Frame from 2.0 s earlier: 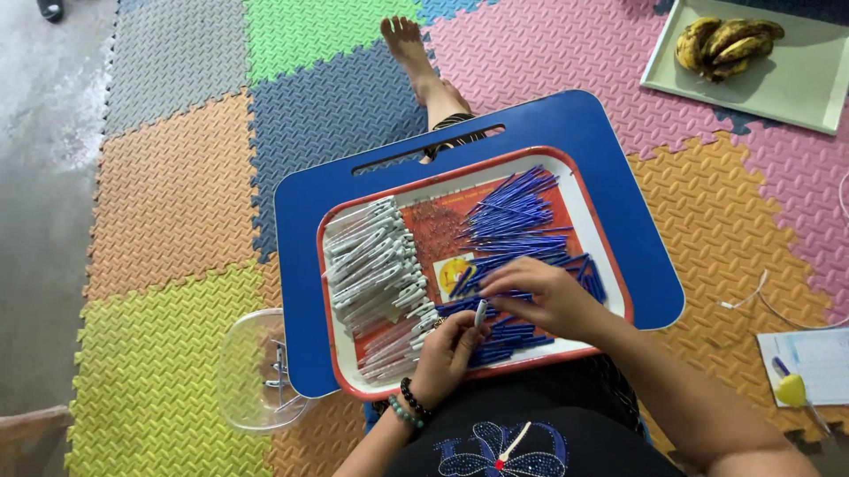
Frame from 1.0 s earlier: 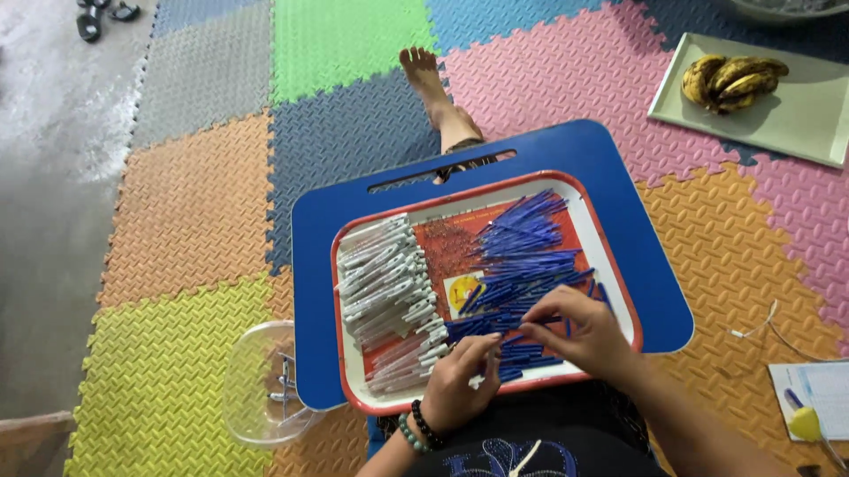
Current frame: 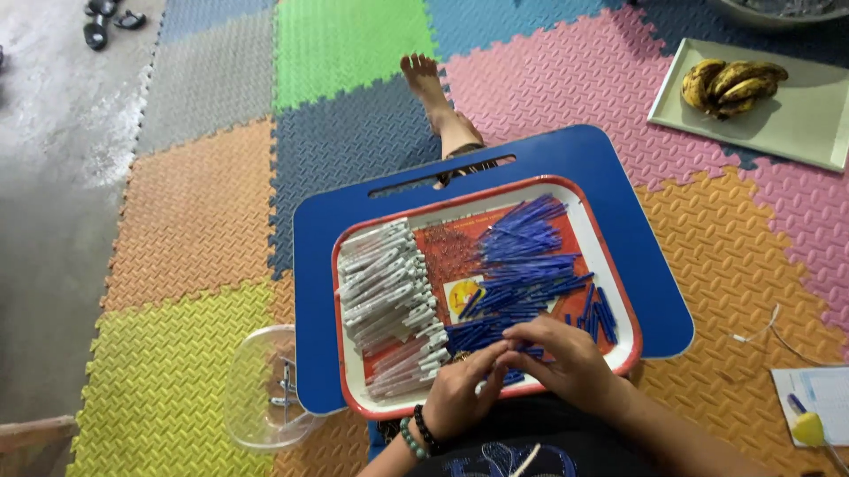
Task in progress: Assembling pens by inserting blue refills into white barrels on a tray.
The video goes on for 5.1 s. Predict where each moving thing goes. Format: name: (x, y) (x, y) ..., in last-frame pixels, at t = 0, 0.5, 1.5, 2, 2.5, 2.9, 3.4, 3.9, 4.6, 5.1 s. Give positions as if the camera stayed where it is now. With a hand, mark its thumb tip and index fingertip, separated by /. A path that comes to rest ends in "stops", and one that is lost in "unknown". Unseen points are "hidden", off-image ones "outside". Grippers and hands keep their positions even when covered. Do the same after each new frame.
white pen barrel: (500, 360) (498, 339) (498, 339) (505, 305) (472, 309) (475, 273) (487, 268) (481, 280) (449, 302) (254, 319)
left hand: (505, 369)/(506, 344) (499, 366)/(499, 334) (494, 363)/(500, 344) (500, 328)/(513, 323) (466, 333)/(478, 336) (471, 309)/(487, 294) (481, 299)/(495, 273) (477, 306)/(488, 284) (441, 324)/(457, 307) (263, 341)/(256, 325)
right hand: (508, 361)/(507, 335) (499, 340)/(496, 314) (496, 335)/(493, 312) (513, 267)/(501, 257) (481, 276)/(468, 276) (482, 232)/(461, 235) (496, 225)/(484, 231) (485, 243)/(489, 260) (452, 269)/(442, 272) (478, 304)/(481, 300)

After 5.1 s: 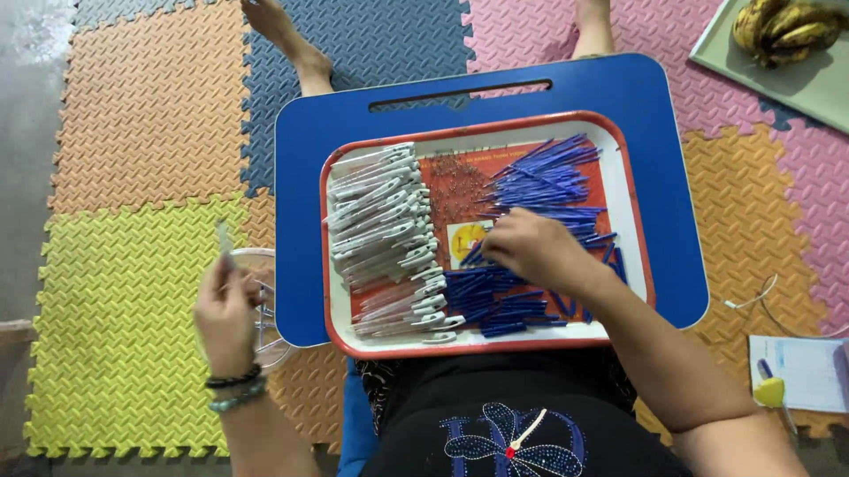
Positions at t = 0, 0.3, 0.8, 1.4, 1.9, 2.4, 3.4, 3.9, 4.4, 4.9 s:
white pen barrel: hidden hidden hidden (489, 297) (489, 300) (486, 296) (486, 289) (492, 291) (480, 291) (461, 271)
left hand: (237, 274)/(228, 255) (303, 276)/(299, 264) (416, 303)/(417, 292) (491, 314)/(492, 291) (490, 318)/(491, 292) (486, 319)/(486, 293) (486, 316)/(486, 289) (491, 316)/(492, 291) (484, 313)/(482, 287) (466, 300)/(458, 267)
right hand: (484, 254)/(488, 250) (478, 263)/(494, 265) (488, 282)/(497, 283) (501, 288)/(496, 272) (504, 295)/(501, 285) (534, 288)/(534, 277) (518, 300)/(520, 296) (542, 273)/(547, 264) (498, 224)/(502, 220) (526, 228)/(534, 225)

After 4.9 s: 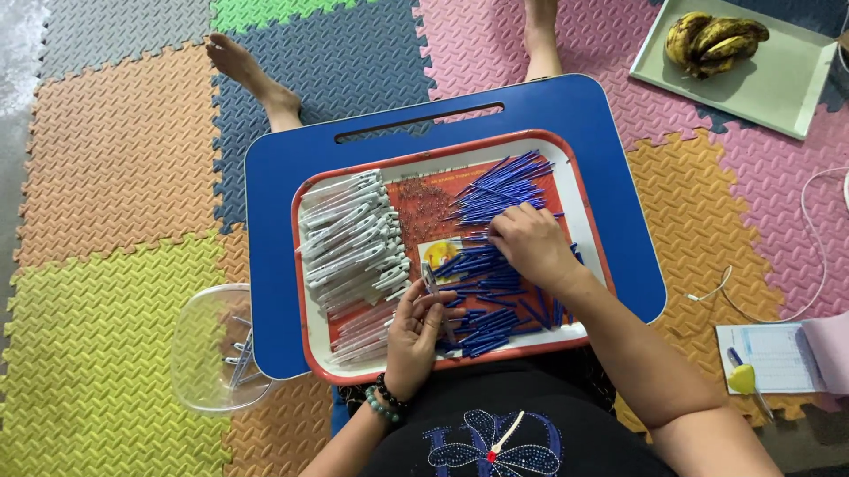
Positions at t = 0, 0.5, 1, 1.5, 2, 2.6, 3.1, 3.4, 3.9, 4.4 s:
white pen barrel: (431, 284) (430, 283) (432, 285) (434, 285) (461, 282) (456, 269) (464, 278) (452, 285) (451, 287) (464, 292)
thin blue pen refill: hidden hidden (550, 229) (573, 231) (507, 217) (501, 187) (473, 241) hidden hidden hidden
left hand: (438, 312)/(428, 280) (438, 311)/(427, 277) (441, 312)/(434, 281) (443, 314)/(438, 285) (460, 312)/(463, 283) (453, 295)/(455, 267) (462, 305)/(470, 281) (454, 302)/(460, 282) (457, 312)/(458, 286) (465, 314)/(465, 285)
right hand: (491, 237)/(498, 234) (503, 232)/(499, 222) (546, 241)/(528, 227) (564, 236)/(561, 227) (507, 217)/(503, 204) (496, 187)/(495, 167) (476, 222)/(481, 164) (520, 220)/(516, 204) (539, 237)/(542, 233) (502, 268)/(495, 261)

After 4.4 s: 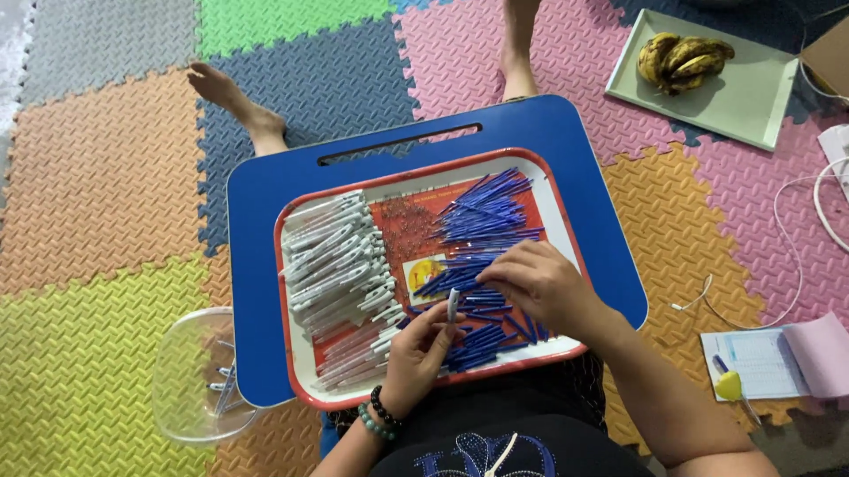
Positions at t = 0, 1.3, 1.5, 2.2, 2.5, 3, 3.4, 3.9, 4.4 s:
white pen barrel: (452, 309) (450, 302) (450, 301) (448, 317) (446, 319) (442, 322) (442, 320) (433, 320) (199, 325)
left hand: (454, 331)/(453, 302) (445, 327)/(447, 298) (445, 327)/(448, 300) (446, 329)/(452, 310) (446, 330)/(450, 310) (440, 334)/(445, 315) (439, 332)/(445, 313) (431, 332)/(438, 314) (195, 341)/(199, 334)
right hand: (489, 285)/(482, 278) (457, 259)/(453, 249) (456, 261)/(448, 258) (454, 275)/(447, 276) (451, 278)/(449, 284) (446, 279)/(441, 280) (450, 270)/(446, 279) (440, 282)/(444, 291) (436, 262)/(439, 263)

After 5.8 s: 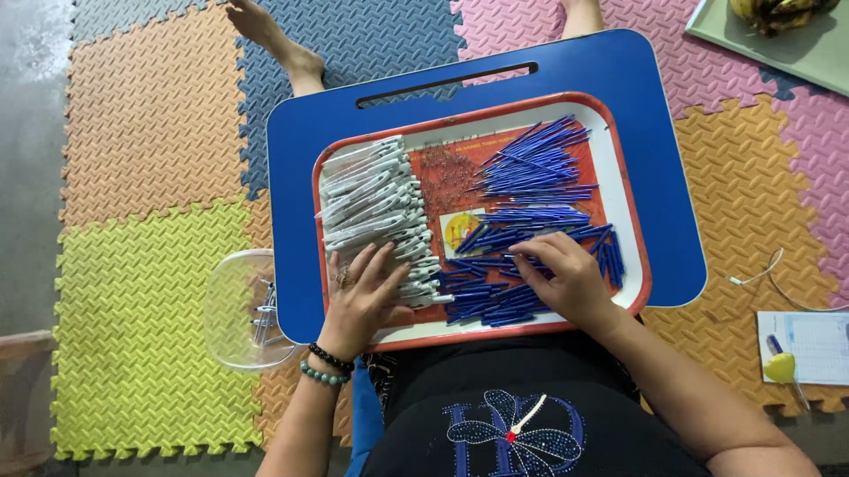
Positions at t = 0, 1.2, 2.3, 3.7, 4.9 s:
white pen barrel: hidden (482, 272) (463, 276) (493, 277) (492, 281)
left hand: (419, 313)/(409, 266) (480, 288)/(479, 254) (463, 282)/(441, 240) (495, 294)/(478, 244) (495, 298)/(495, 264)
right hand: (513, 258)/(509, 249) (496, 258)/(500, 242) (564, 171)/(568, 169) (496, 257)/(494, 254) (500, 268)/(496, 255)

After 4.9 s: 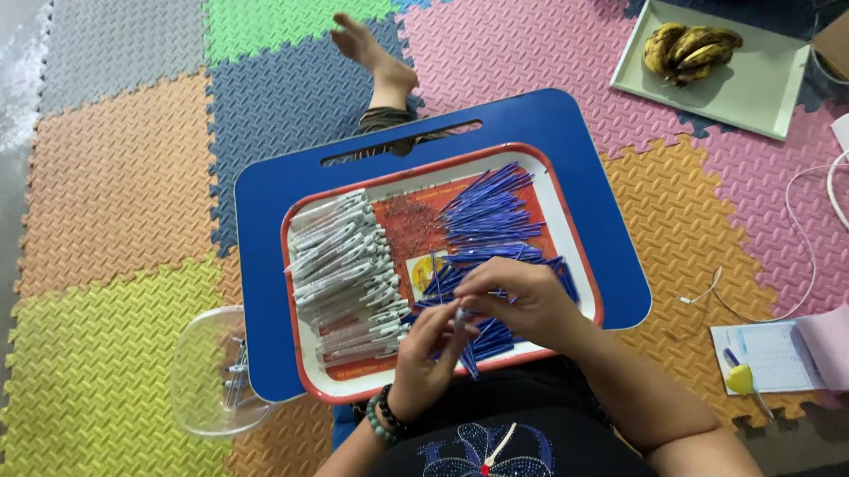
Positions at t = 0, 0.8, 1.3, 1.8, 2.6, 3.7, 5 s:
white pen barrel: (460, 318) (415, 297) (425, 304) (449, 316) (457, 316) (449, 289) (427, 282)
short blue pen tube: (470, 362) (470, 362) (474, 327) (478, 290) hidden hidden hidden
left hand: (464, 334)/(462, 302) (424, 315)/(405, 281) (432, 323)/(415, 287) (452, 334)/(448, 301) (459, 336)/(461, 304) (448, 318)/(451, 289) (421, 317)/(433, 292)
right hand: (465, 305)/(460, 294) (536, 271)/(534, 265) (470, 362)/(475, 363) (480, 299)/(475, 283) (474, 293)/(473, 287) (461, 260)/(455, 253) (456, 259)/(441, 246)

